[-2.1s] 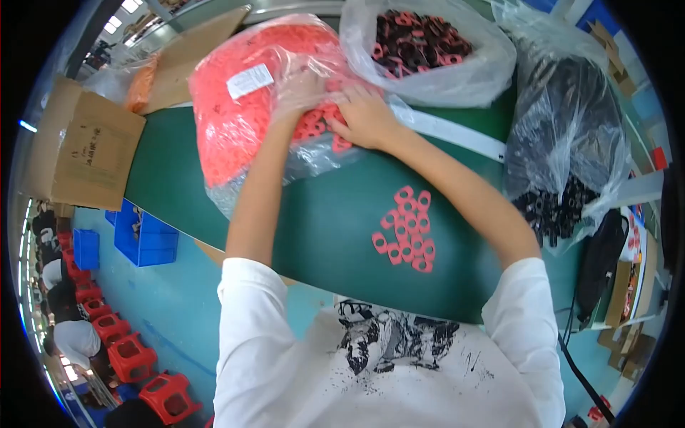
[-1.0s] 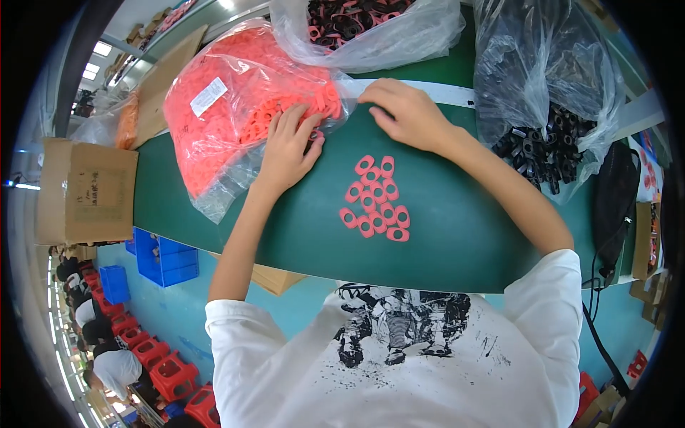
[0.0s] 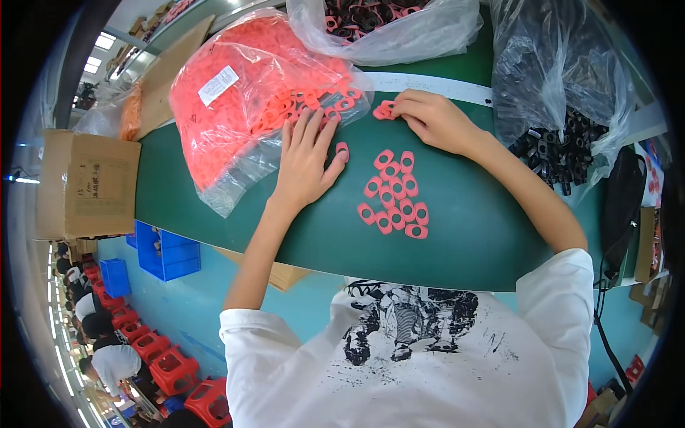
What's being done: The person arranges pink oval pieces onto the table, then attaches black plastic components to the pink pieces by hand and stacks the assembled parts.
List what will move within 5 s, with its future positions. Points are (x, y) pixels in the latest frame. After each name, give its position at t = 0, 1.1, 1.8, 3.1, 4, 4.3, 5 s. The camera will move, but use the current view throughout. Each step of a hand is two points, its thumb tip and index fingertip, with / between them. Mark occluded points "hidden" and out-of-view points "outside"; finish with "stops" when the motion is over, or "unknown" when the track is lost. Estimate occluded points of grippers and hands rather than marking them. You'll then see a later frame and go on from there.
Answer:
pink oval piece: hidden (444, 143) (436, 165) (439, 186) stops
pink oval piece: hidden (302, 191) (318, 218) (352, 230) stops
pink oval piece: hidden (312, 177) (344, 204) stops
pink oval piece: (383, 110) (380, 120) (380, 120) (382, 121) (372, 141) (380, 140) (380, 140)
left hand: (340, 155)/(331, 118) (309, 199)/(300, 173) (327, 222)/(322, 208) (316, 176)/(319, 162) (321, 170)/(320, 163) (329, 157)/(329, 149) (307, 155)/(301, 140)
right hand: (408, 119)/(397, 115) (456, 154)/(447, 134) (448, 178)/(434, 158) (398, 122)/(390, 114) (377, 142)/(375, 138) (392, 112)/(391, 102) (382, 124)/(376, 117)

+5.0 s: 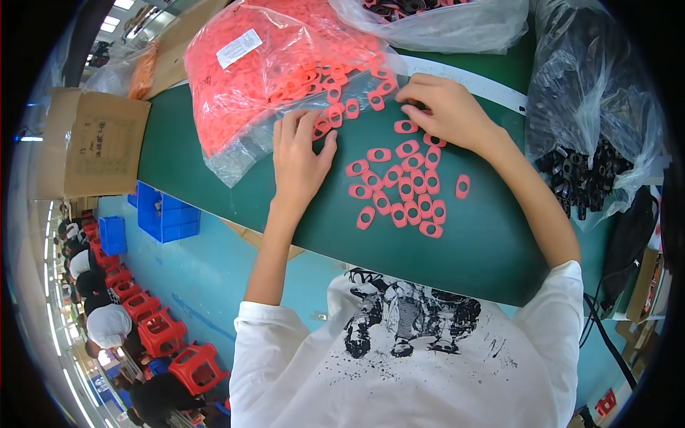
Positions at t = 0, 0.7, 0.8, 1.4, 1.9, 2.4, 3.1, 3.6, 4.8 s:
pink oval piece: (321, 127) (314, 160) (315, 169) (315, 169) (315, 169) (320, 167) (343, 169) (343, 169) hidden
pink oval piece: hidden (310, 148) (302, 151) (329, 180) (336, 185) (341, 189) stops
left hand: (326, 132)/(321, 116) (314, 152)/(312, 143) (302, 149)/(300, 140) (322, 174)/(322, 159) (336, 192)/(331, 188) (329, 178)/(325, 170) (351, 129)/(343, 118) (344, 129)/(340, 119) (375, 165)/(384, 123)
right hand: (410, 110)/(404, 102) (355, 115)/(356, 103) (352, 120)/(356, 109) (346, 135)/(347, 123) (353, 149)/(364, 144) (391, 98)/(398, 91) (388, 95)/(387, 87) (386, 71)/(382, 65) (431, 115)/(398, 102)

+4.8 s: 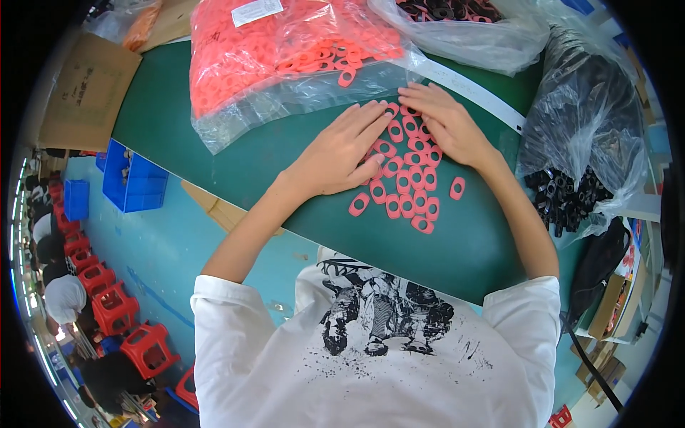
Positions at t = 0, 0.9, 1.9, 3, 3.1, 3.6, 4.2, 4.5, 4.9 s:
left hand: (371, 156)/(389, 116) (354, 71)/(362, 54) (330, 132)/(337, 122) (325, 158)/(323, 146) (324, 156)/(325, 145) (318, 135)/(316, 125) (332, 134)/(335, 122) (351, 161)/(353, 124) (369, 161)/(380, 127)
right hand: (433, 118)/(404, 100) (384, 70)/(369, 53) (407, 97)/(391, 89) (346, 119)/(336, 108) (342, 125)/(333, 112) (341, 132)/(331, 125) (345, 86)/(348, 74) (341, 90)/(340, 86) (456, 99)/(447, 96)

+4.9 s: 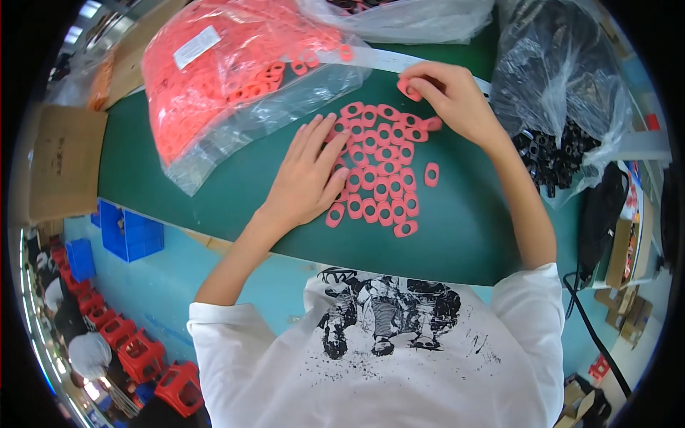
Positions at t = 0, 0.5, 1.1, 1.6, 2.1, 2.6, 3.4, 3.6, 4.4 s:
pink oval piece: (409, 89) (471, 159) (453, 167) (453, 167) (453, 167) (453, 167) hidden hidden (435, 142)
pink oval piece: (431, 124) (460, 134) (435, 138) (445, 141) (430, 136) stops
black plastic clip: hidden hidden hidden (481, 194) (465, 218) (463, 198) (459, 166) (460, 166) hidden
black plastic clip: hidden hidden hidden (479, 176) (479, 176) (469, 177) (478, 179) (471, 171) (437, 138)
left hand: (339, 167)/(343, 131) (433, 134)/(448, 124) (435, 131)/(434, 129) (447, 144)/(451, 134) (447, 218)/(451, 190) (437, 212)/(453, 198) (440, 171)/(442, 157) (439, 170)/(441, 156) (436, 231)/(444, 224)
right hand: (412, 84)/(403, 82) (476, 157)/(471, 153) (496, 196)/(506, 186) (473, 208)/(483, 202) (460, 224)/(470, 214) (467, 189)/(472, 171) (477, 188)/(480, 168) (477, 188)/(478, 169) (444, 146)/(437, 132)

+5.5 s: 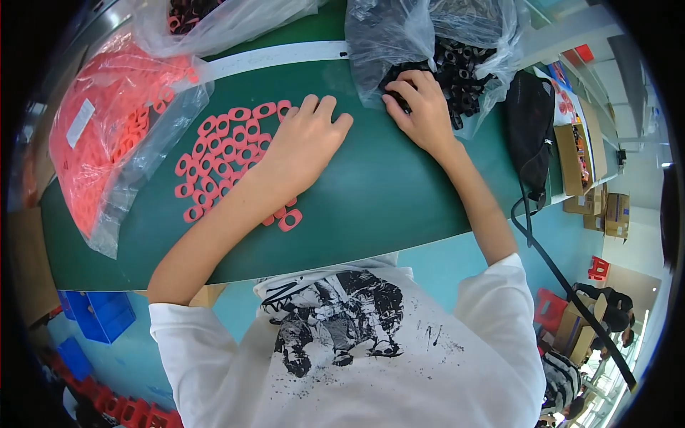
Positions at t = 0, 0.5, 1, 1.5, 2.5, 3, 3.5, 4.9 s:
black plastic clip: hidden (337, 57) (315, 56) stops
handful of black plastic clips: (405, 91) (388, 107) (387, 135) (380, 130) (387, 127) (384, 133) stops
black plastic clip: hidden hidden (340, 127) (266, 99) (279, 106) (284, 109) (298, 118) hidden
black plastic clip: hidden hidden hidden hidden hidden hidden (346, 171) (298, 150)
left hand: (328, 143)/(333, 126) (332, 59)/(333, 46) (335, 157)/(346, 136) (269, 112)/(278, 90) (282, 112)/(270, 102) (281, 122)/(274, 100) (298, 128)/(287, 112) (318, 101)/(317, 87)
right hand: (388, 101)/(391, 87) (380, 120)/(380, 96) (400, 170)/(400, 144) (367, 157)/(364, 140) (358, 171)/(353, 150) (365, 172)/(358, 157) (349, 186)/(352, 171) (354, 142)/(350, 125)

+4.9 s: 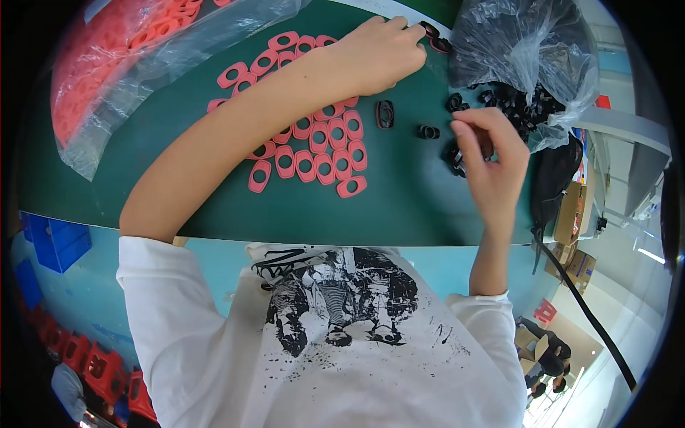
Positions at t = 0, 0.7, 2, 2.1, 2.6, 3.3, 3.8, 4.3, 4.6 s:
pink oval piece: (352, 186) (352, 186) (358, 191) (354, 192) (358, 195) (375, 206) (390, 187) hidden hidden
black plastic clip: (428, 132) (398, 181) (355, 190) (351, 191) (357, 195) (374, 203) (391, 185) hidden hidden
left hand: (397, 69)/(404, 55) (406, 73)/(407, 62) stops
right hand: (442, 132)/(447, 115) (391, 193)/(394, 162) (361, 201)/(355, 178) (360, 200)/(353, 177) (364, 204)/(362, 184) (376, 216)/(379, 195) (389, 200)/(402, 179) (359, 186)/(359, 175) (360, 187)/(355, 173)

